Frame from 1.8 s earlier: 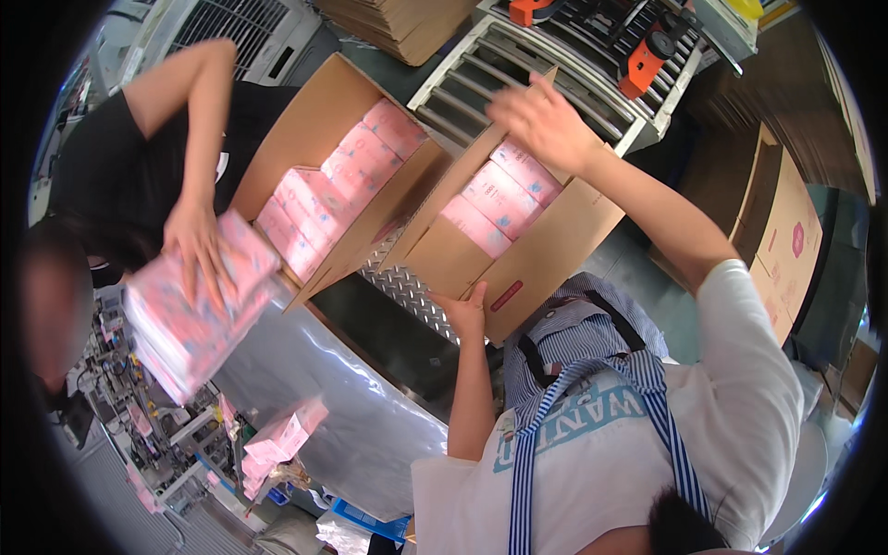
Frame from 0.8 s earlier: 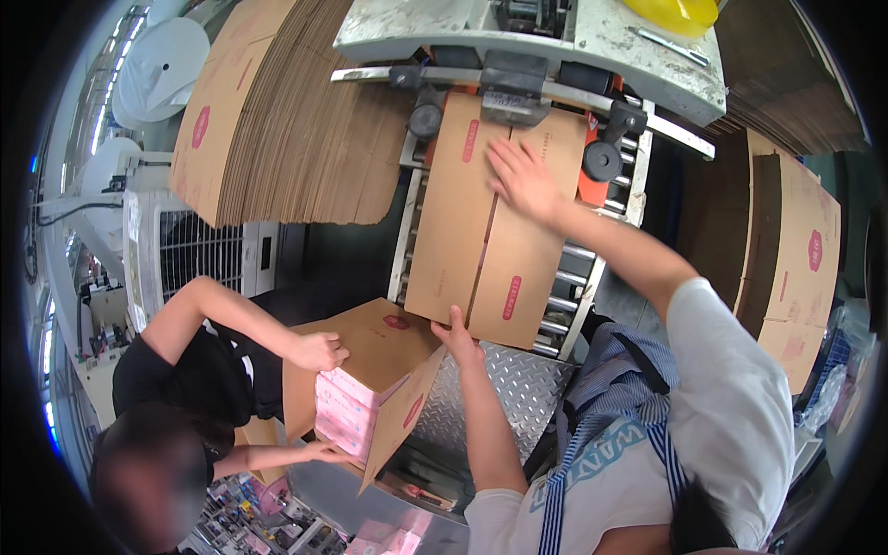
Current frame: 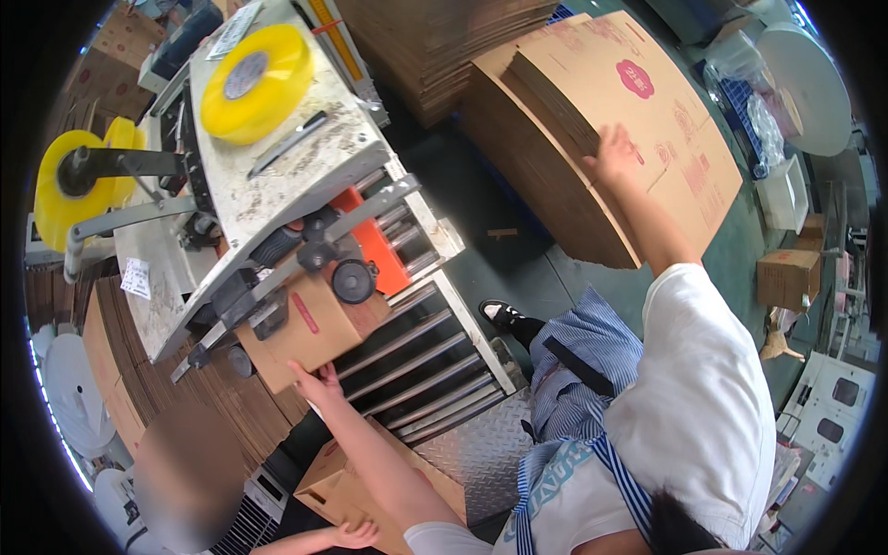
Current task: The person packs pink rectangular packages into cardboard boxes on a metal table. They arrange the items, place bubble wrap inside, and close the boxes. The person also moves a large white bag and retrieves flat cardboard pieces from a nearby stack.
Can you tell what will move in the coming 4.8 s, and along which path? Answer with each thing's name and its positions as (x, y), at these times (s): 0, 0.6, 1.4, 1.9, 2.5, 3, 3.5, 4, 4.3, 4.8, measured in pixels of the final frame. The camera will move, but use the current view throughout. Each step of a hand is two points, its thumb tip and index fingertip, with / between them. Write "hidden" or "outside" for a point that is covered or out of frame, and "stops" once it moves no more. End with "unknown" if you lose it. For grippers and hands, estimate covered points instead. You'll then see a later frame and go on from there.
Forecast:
filled cardboard box: (308, 319) (306, 276) hidden hidden hidden hidden hidden hidden hidden hidden
cardboard box with red logo: (638, 132) (647, 177) (535, 531) (509, 527) (517, 502) (510, 469) (514, 498) (503, 435) (500, 447) (511, 486)
left hand: (290, 354)/(303, 350) (524, 415)/(514, 406) outside (569, 551)/(575, 552) (549, 523)/(529, 525) (535, 547)/(529, 551) outside/(542, 552) (553, 516)/(539, 527) outside outside
right hand: (598, 169)/(615, 136) (655, 280)/(647, 255) (547, 526)/(533, 528) (478, 474)/(464, 468) (511, 538)/(491, 535) (470, 397)/(473, 386) (513, 520)/(487, 545) (467, 423)/(450, 414) (474, 490)/(445, 495) outside

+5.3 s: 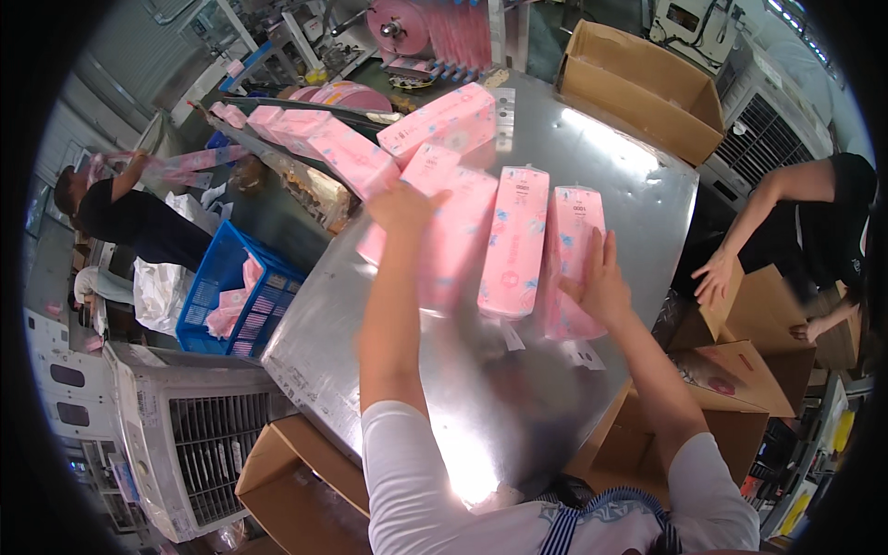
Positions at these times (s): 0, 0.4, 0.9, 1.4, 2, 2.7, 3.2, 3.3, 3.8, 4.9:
row of five pink packages: (479, 236) (488, 245) (472, 386) (556, 449) (700, 451) (713, 448) (722, 441) (712, 441) (702, 441) (644, 448)
left hand: (449, 196)/(407, 190) (403, 213)/(364, 183) (390, 422)/(342, 394) (363, 437)/(393, 433) (672, 407)/(655, 420) (644, 432)/(653, 436) (646, 429)/(634, 436) (652, 425)/(634, 420) (635, 440)/(628, 411) (589, 462)/(600, 429)
right hand: (562, 283)/(603, 231) (575, 256)/(608, 200) (572, 349)/(580, 282) (622, 372)/(600, 361) (714, 430)/(717, 424) (679, 453)/(660, 451) (654, 459)/(664, 426) (642, 461)/(646, 433) (648, 479)/(644, 476) (648, 480)/(661, 463)

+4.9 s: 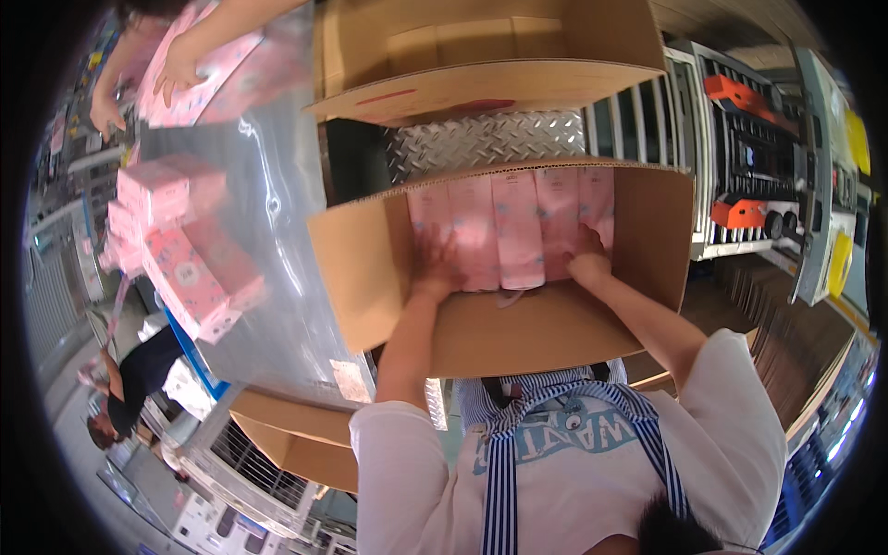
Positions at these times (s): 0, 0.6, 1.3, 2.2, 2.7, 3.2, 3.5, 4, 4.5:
row of five pink packages: (515, 229) (488, 226) stops
small clear plastic bag: hidden hidden hidden (319, 420) (430, 308) (485, 282) hidden hidden hidden
pink rectangular package: hidden hidden hidden (186, 230) (186, 230) (186, 230) (186, 230) (204, 217) (247, 326)
left hand: (467, 273)/(455, 230) (345, 437)/(341, 437) (356, 370)/(338, 367) (312, 425)/(314, 414) (422, 314)/(436, 318) (303, 388)/(284, 386) (288, 372)/(266, 371) (204, 256)/(173, 243) (242, 339)/(234, 343)
right hand: (566, 260)/(575, 230) (353, 545)/(352, 543) (293, 530)/(288, 525) (317, 425)/(308, 415) (446, 294)/(452, 290) (484, 277)/(482, 268) (577, 190)/(578, 177) (511, 261)/(507, 256) (180, 232)/(150, 218)

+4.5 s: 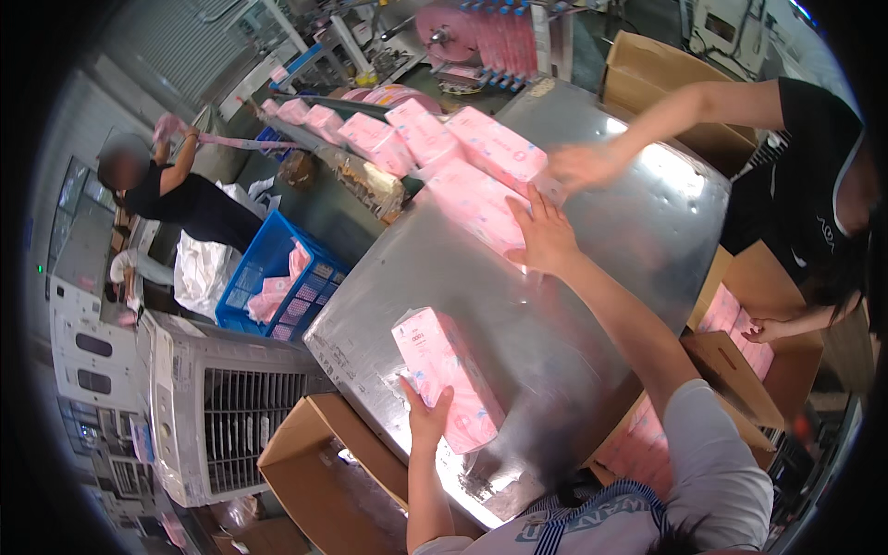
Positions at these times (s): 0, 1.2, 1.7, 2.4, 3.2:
cardboard box with red logo: (666, 451) (666, 451) (666, 451) (683, 461) hidden
pink rectangular package: (447, 379) (672, 393) (613, 414) (631, 434) hidden
pink rectangular package: (483, 208) (767, 437) (643, 438) (667, 455) hidden
left hand: (452, 391)/(411, 375) (643, 469)/(641, 443) (603, 433)/(610, 411) (596, 429)/(606, 413) outside
right hand: (517, 258)/(514, 212) (721, 483)/(739, 444) (637, 440)/(653, 432) (679, 498)/(688, 488) unknown

